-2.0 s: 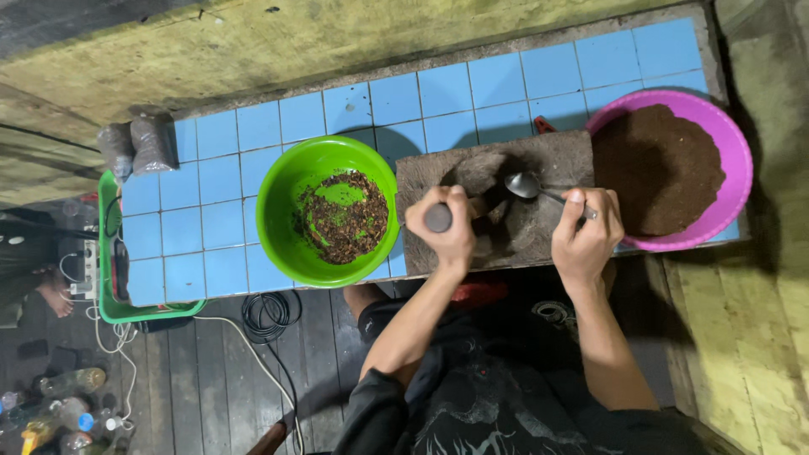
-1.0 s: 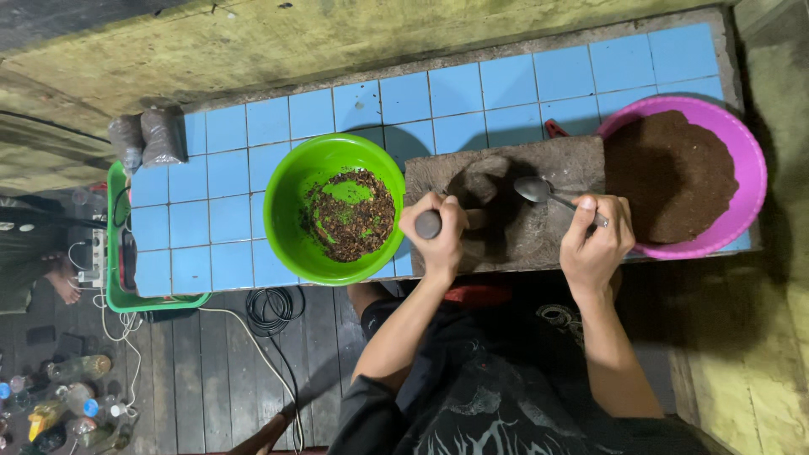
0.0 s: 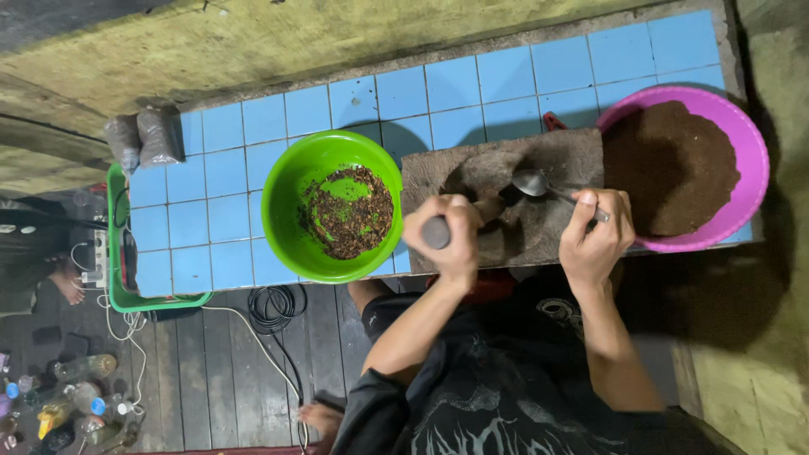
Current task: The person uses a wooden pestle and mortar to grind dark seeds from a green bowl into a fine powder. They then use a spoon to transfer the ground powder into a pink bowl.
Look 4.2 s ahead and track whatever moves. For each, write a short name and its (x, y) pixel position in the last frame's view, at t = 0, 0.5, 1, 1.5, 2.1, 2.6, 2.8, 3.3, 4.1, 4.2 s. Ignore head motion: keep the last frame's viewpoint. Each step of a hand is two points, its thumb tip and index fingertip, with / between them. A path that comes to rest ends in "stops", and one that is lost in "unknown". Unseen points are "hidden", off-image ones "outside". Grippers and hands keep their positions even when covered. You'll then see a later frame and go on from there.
wooden pestle: (470, 217) (465, 212) (464, 208) (461, 205) (471, 203) (467, 213) (463, 222) (463, 217) (463, 232) (469, 229)
left hand: (463, 197)/(467, 228) (454, 191)/(459, 228) (453, 181)/(460, 215) (460, 172)/(469, 204) (457, 177)/(467, 210) (460, 187)/(468, 221) (452, 204)/(457, 240) (447, 192)/(458, 227) (455, 207)/(457, 242) (459, 211)/(459, 246)

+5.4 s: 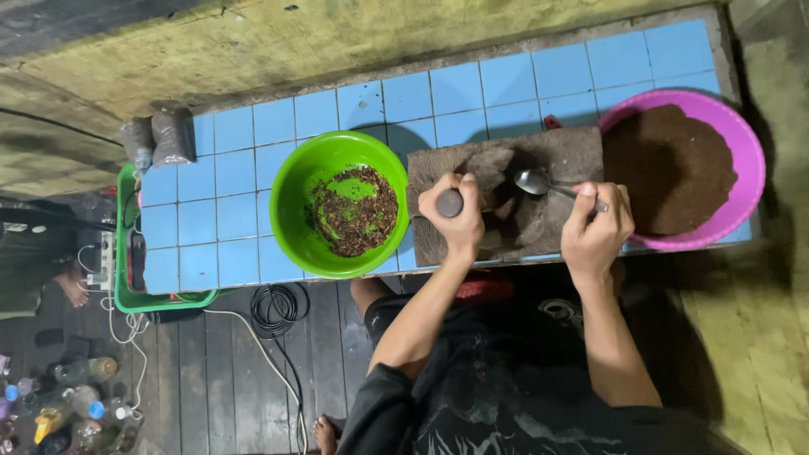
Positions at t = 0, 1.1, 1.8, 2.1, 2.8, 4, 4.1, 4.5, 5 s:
left hand: (470, 173)/(473, 206) (471, 181)/(474, 210) (457, 177)/(461, 208) (456, 181)/(463, 212) (457, 185)/(462, 219) (467, 174)/(475, 204) (460, 178)/(467, 214) (469, 169)/(482, 201) (466, 164)/(477, 195)

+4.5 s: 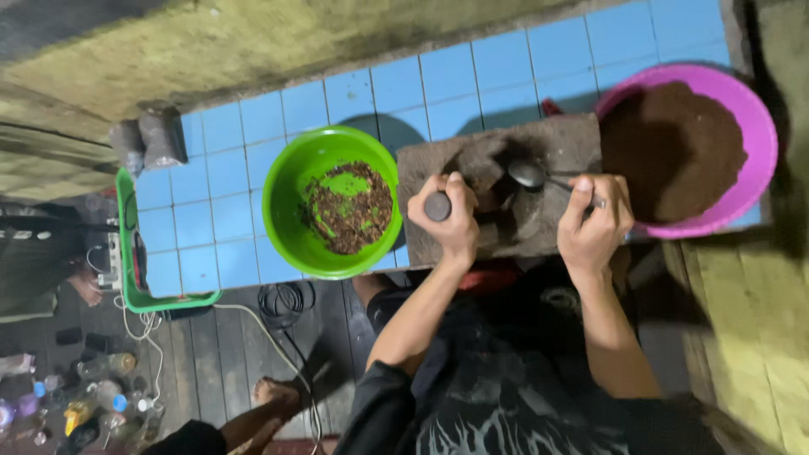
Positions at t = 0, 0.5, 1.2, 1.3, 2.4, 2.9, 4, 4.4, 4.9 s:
wooden pestle: (461, 203) (464, 194) (465, 197) (453, 202) (437, 205) (395, 215) stops
metal spoon: (556, 185) (554, 185) (555, 187) (553, 187) (538, 182) (519, 193) (533, 202) (532, 211) (523, 207)
left hand: (455, 171)/(470, 204) (452, 166)/(464, 197) (461, 167)/(463, 201) (450, 174)/(455, 206) (425, 176)/(434, 203) (311, 203)/(316, 228) (316, 213)/(322, 233) stops
right hand: (588, 175)/(573, 191) (587, 176)/(573, 190) (588, 177)/(573, 192) (584, 177)/(570, 191) (555, 179)/(551, 185) (528, 198)/(527, 197) (565, 199)/(549, 207) (560, 205)/(549, 221) (544, 191)/(537, 209)

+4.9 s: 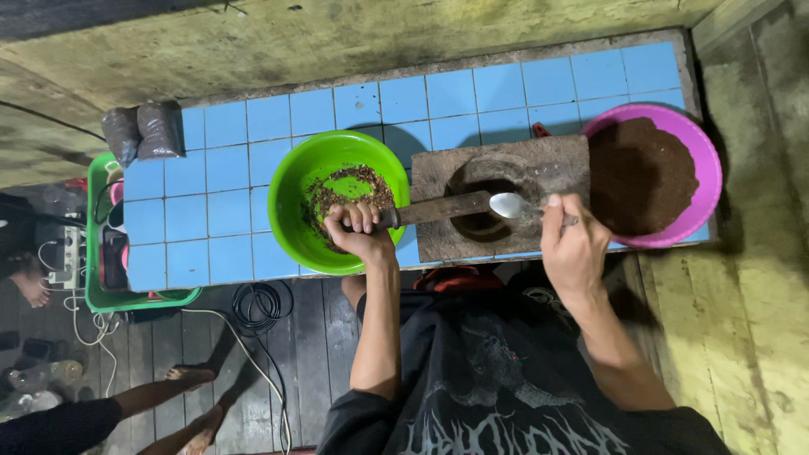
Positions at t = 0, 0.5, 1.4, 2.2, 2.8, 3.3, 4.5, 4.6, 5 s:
metal spoon: (533, 211) (528, 196) (528, 196) (523, 195) (518, 189) (538, 199) (538, 188) (536, 189) (518, 194)
right hand: (554, 198)/(545, 213) (545, 182)/(540, 198) (536, 183)/(532, 199) (528, 184)/(531, 192) (528, 180)/(527, 192) (559, 181)/(555, 197) (557, 172)/(553, 187) (556, 170)/(548, 187) (520, 180)/(522, 192)

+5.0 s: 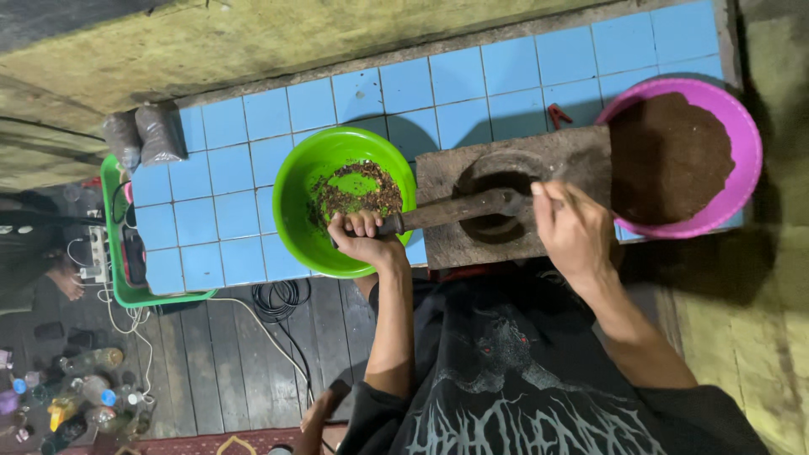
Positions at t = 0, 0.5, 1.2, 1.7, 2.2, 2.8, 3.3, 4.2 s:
metal spoon: (532, 203) (554, 207) (544, 186) (520, 192) (512, 191) (510, 195) (509, 198) (525, 186)
left hand: (337, 215)/(347, 232) (338, 216)/(349, 234) (335, 229)/(353, 243) (332, 241)/(350, 237) (326, 240)/(350, 239) stops
right hand: (534, 188)/(537, 200) (577, 182)/(575, 200) (549, 191)/(547, 185) (537, 206)/(530, 204) (505, 213)/(494, 210) (510, 219)/(499, 214) (505, 223)/(497, 220) (545, 205)/(532, 197)

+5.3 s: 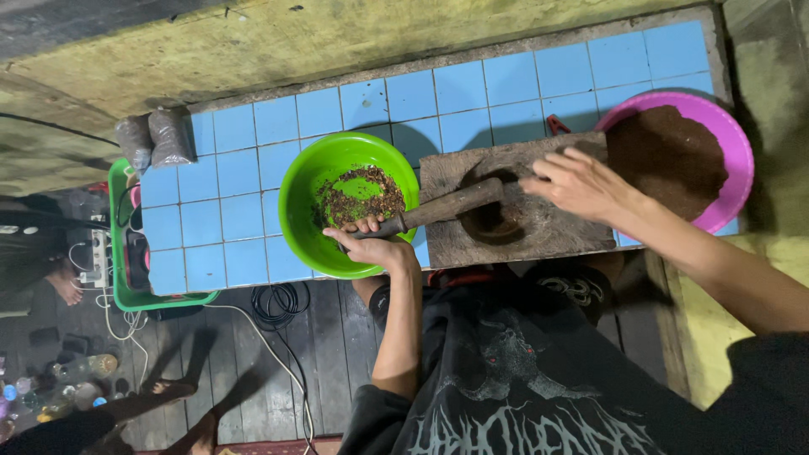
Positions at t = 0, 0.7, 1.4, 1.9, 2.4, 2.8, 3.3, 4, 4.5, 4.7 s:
metal spoon: (518, 185) (523, 213) (524, 225) (525, 213) (525, 183) (519, 190) (520, 196) (514, 189) (524, 202) (524, 208)
right hand: (537, 191)/(540, 186) (543, 220)/(555, 229) (535, 230)/(543, 236) (541, 219)/(547, 223) (543, 194)/(550, 195) (534, 195)/(540, 194) (541, 207)/(547, 209) (526, 211)/(527, 207) (544, 212)/(553, 217) (545, 218)/(557, 227)

